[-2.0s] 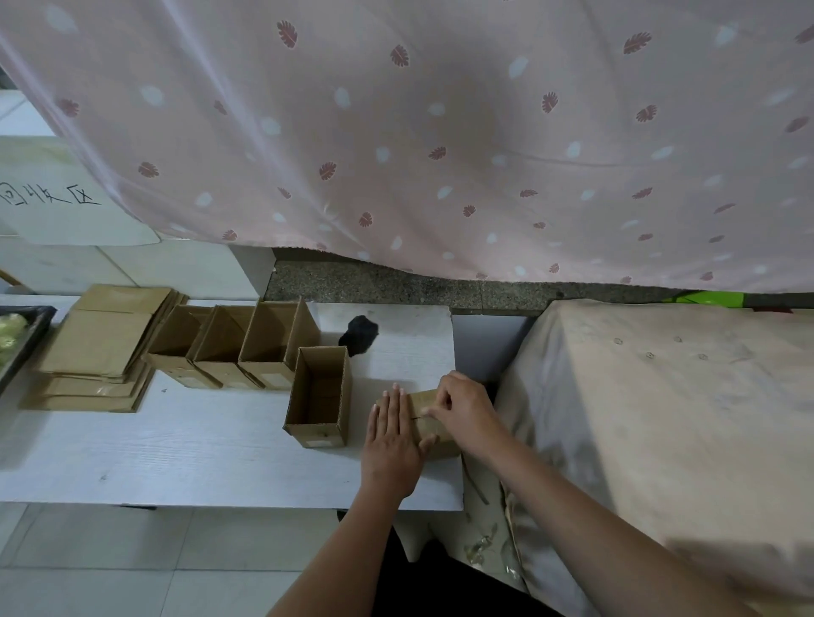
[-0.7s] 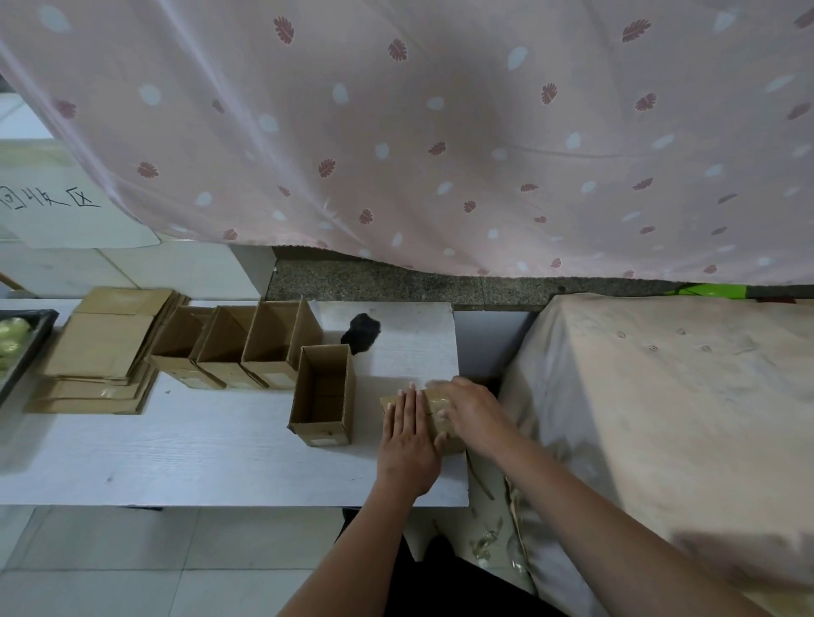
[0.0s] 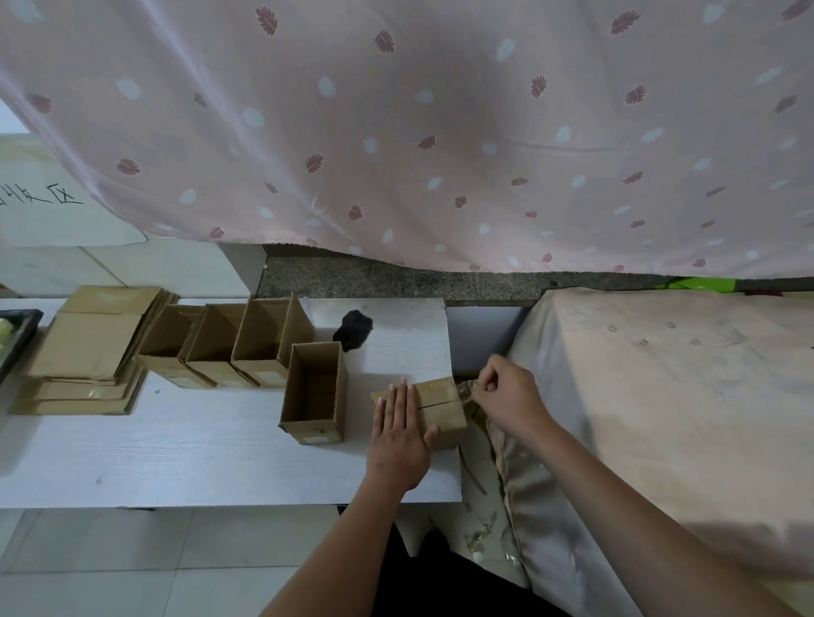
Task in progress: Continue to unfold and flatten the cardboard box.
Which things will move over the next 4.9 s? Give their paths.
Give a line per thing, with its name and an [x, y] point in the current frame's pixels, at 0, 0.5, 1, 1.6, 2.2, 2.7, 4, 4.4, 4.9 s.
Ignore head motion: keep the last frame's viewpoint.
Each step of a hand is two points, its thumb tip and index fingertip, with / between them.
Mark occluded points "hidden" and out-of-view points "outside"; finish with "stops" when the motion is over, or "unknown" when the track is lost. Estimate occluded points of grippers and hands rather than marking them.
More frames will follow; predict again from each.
small brown cardboard box: [426, 413] [427, 415] [424, 415] [424, 416] [399, 417] [426, 408] stops
piece of clear yellowish packing tape: [471, 396] [462, 406] [468, 404] [477, 398] [452, 389] [460, 380] [443, 402] stops
left hand: [432, 421]/[406, 382] [433, 423]/[406, 385] [432, 425]/[405, 385] [438, 432]/[405, 387] [460, 420]/[430, 357] [415, 440]/[394, 382] [426, 425]/[405, 384] stops
right hand: [479, 389]/[484, 387] [456, 406]/[460, 399] [461, 412]/[469, 403] [481, 399]/[480, 396] [446, 390]/[441, 388] [449, 390]/[438, 369] [438, 410]/[430, 380] [436, 422]/[447, 408] [439, 417]/[440, 394]

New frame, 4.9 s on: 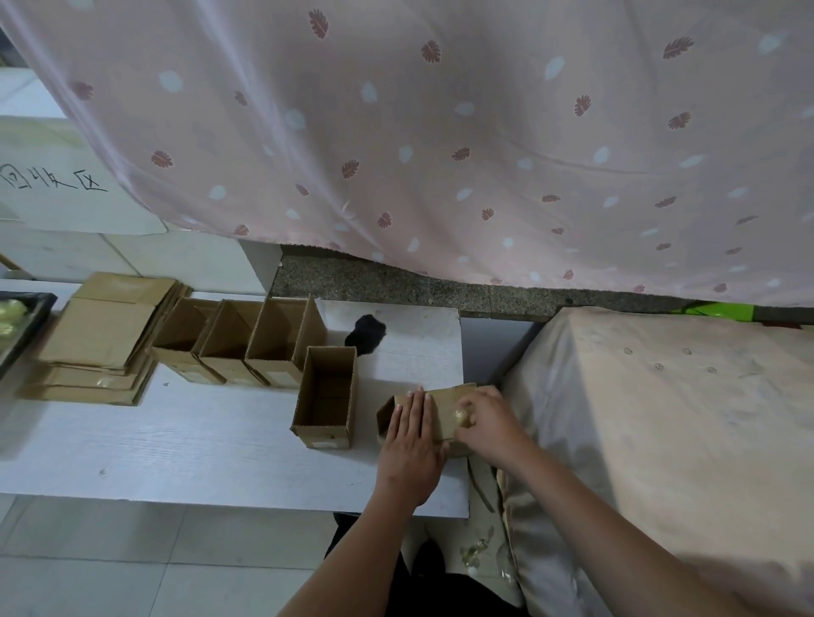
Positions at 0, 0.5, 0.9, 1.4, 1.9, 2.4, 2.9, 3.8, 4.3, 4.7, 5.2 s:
piece of clear yellowish packing tape: [462, 416] [448, 397] [336, 381] [77, 409] outside outside outside hidden hidden hidden hidden
left hand: [446, 437]/[423, 394] [406, 412]/[388, 378] [291, 399]/[270, 369] [21, 444]/[6, 419] outside outside outside outside outside outside outside
right hand: [454, 431]/[456, 407] [441, 406]/[441, 396] [332, 392]/[326, 364] [69, 418]/[68, 391] outside outside outside outside outside outside outside/[26, 378]

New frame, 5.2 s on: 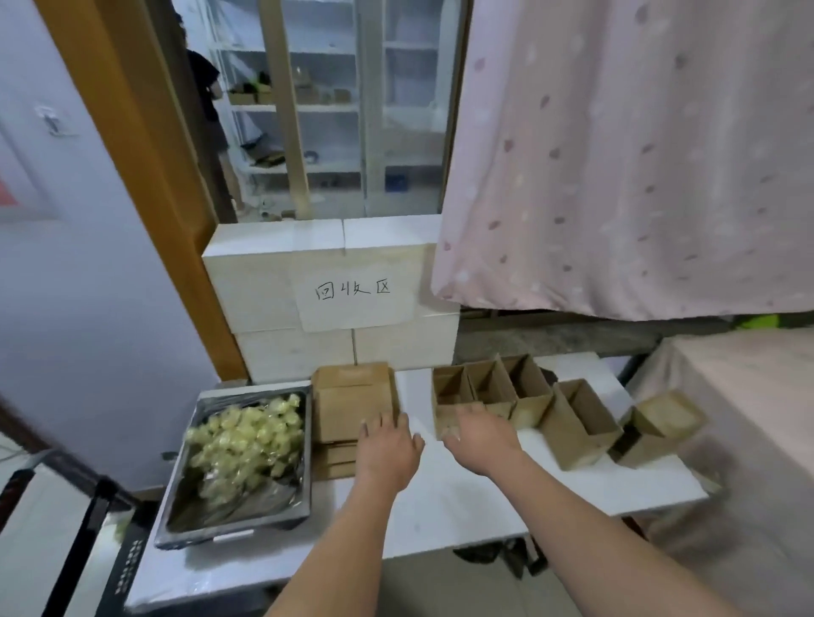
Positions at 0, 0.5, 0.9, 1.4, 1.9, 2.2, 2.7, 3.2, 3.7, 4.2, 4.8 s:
small brown cardboard box: [658, 429] [658, 429] [658, 429] [638, 437] [634, 429] [628, 420] [635, 439] [633, 443] [632, 445] [638, 440] [631, 438]
left hand: [414, 433]/[399, 424] [602, 432]/[578, 416] [664, 427]/[639, 415] [657, 416]/[633, 399] [638, 386]/[618, 385] [643, 375]/[608, 380] [658, 408]/[631, 397] [669, 406]/[644, 406] [640, 415]/[645, 429] [664, 419]/[634, 409] [652, 411]/[641, 415]
right hand: [446, 431]/[458, 414] [631, 426]/[636, 413] [690, 430]/[691, 413] [679, 437]/[639, 381] [666, 424]/[647, 382] [656, 404]/[662, 389] [687, 405]/[669, 414] [670, 401]/[667, 413] [691, 408]/[691, 416] [670, 393]/[679, 401] [673, 402]/[678, 413]

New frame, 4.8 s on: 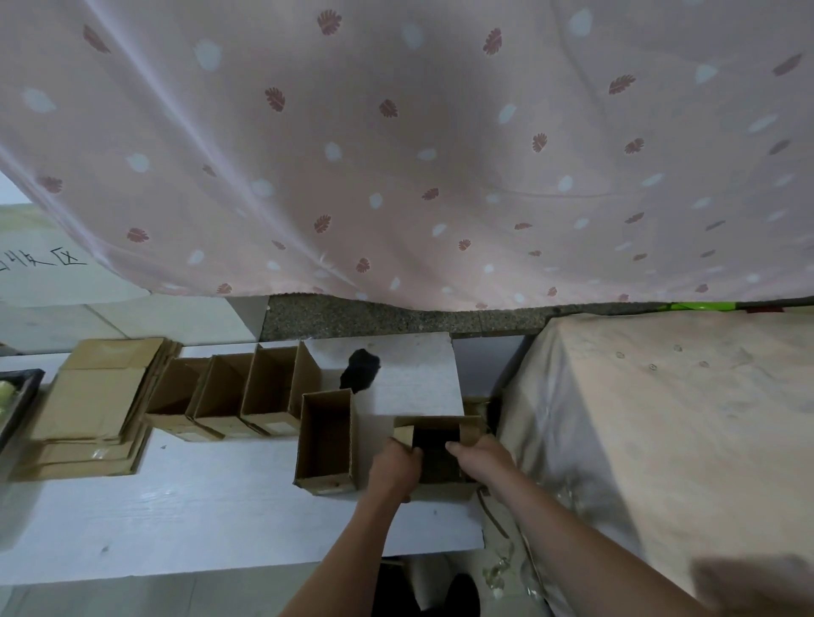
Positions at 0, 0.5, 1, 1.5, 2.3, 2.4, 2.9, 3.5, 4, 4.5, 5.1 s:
small brown cardboard box: [438, 455] [434, 437] [442, 431] [449, 413] [425, 429] [423, 429] [418, 426] [422, 427] [435, 445] [441, 425] [310, 500]
left hand: [415, 448]/[408, 447] [390, 428]/[395, 429] [424, 432]/[417, 437] [420, 424]/[404, 437] [402, 423]/[381, 422] [404, 442]/[387, 424] [409, 441]/[398, 414] [412, 442]/[393, 417] [410, 447]/[400, 451] [406, 426]/[381, 416] [266, 512]/[232, 507]
right hand: [446, 439]/[456, 452] [477, 402]/[465, 402] [483, 431]/[482, 423] [452, 449]/[453, 434] [468, 457]/[468, 454] [467, 455]/[467, 451] [425, 434]/[438, 406] [427, 436]/[464, 406] [459, 432]/[479, 423] [468, 405]/[478, 404] [342, 455]/[355, 448]

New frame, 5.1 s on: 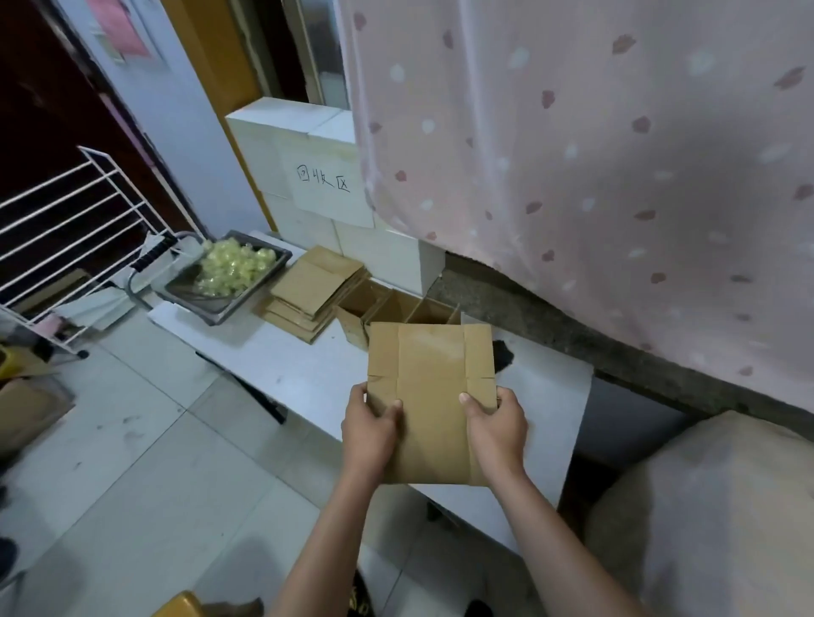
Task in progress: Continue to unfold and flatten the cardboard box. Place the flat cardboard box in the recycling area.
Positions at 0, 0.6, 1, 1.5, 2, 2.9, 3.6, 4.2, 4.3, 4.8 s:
small brown cardboard box: [431, 403] [279, 338] [255, 298] [277, 266] [291, 257] [303, 277] [313, 278] stops
left hand: [397, 397]/[376, 382] [253, 337]/[239, 325] [235, 301]/[225, 293] [259, 263]/[253, 257] [279, 255]/[277, 250] [289, 277]/[300, 270] [299, 283]/[314, 267] [311, 279]/[317, 263] stops
right hand: [464, 392]/[476, 392] [315, 328]/[332, 325] [288, 291]/[298, 287] [301, 267]/[308, 268] [317, 257]/[319, 263] [319, 289]/[332, 292] [331, 288]/[343, 293] [319, 281]/[338, 271] [319, 282]/[339, 273] [316, 278]/[336, 267]

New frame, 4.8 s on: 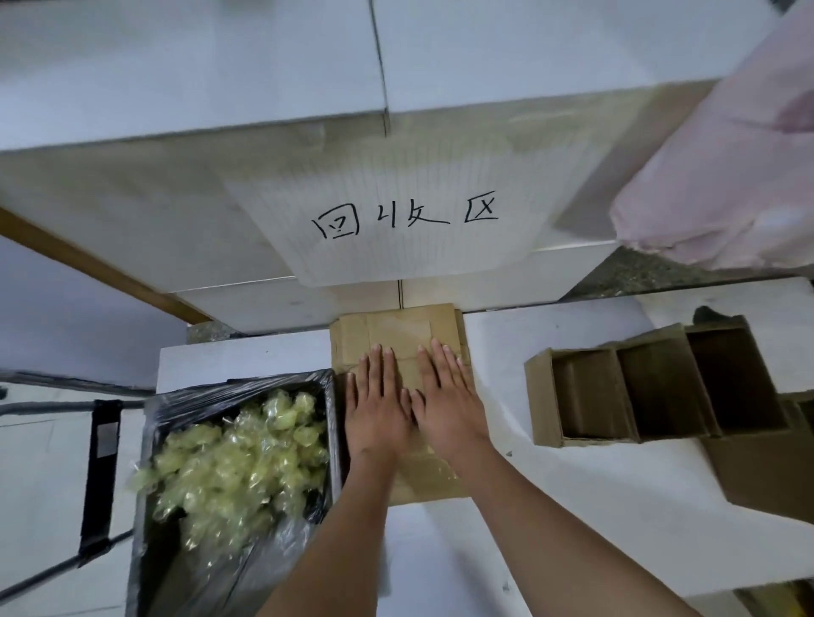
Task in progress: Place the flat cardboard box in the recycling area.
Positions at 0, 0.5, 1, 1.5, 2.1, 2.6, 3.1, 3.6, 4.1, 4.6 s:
small brown cardboard box: [769, 464] [769, 464] [769, 464] [769, 464] [769, 464] [769, 464] [769, 464] [781, 445] outside outside
left hand: [401, 384]/[381, 348] [408, 415]/[386, 380] [461, 542]/[439, 483] outside/[593, 572] outside outside outside/[812, 475] [812, 468]/[775, 470] outside outside
right hand: [413, 385]/[426, 343] [449, 414]/[467, 383] [517, 562]/[544, 500] outside outside outside outside outside outside outside

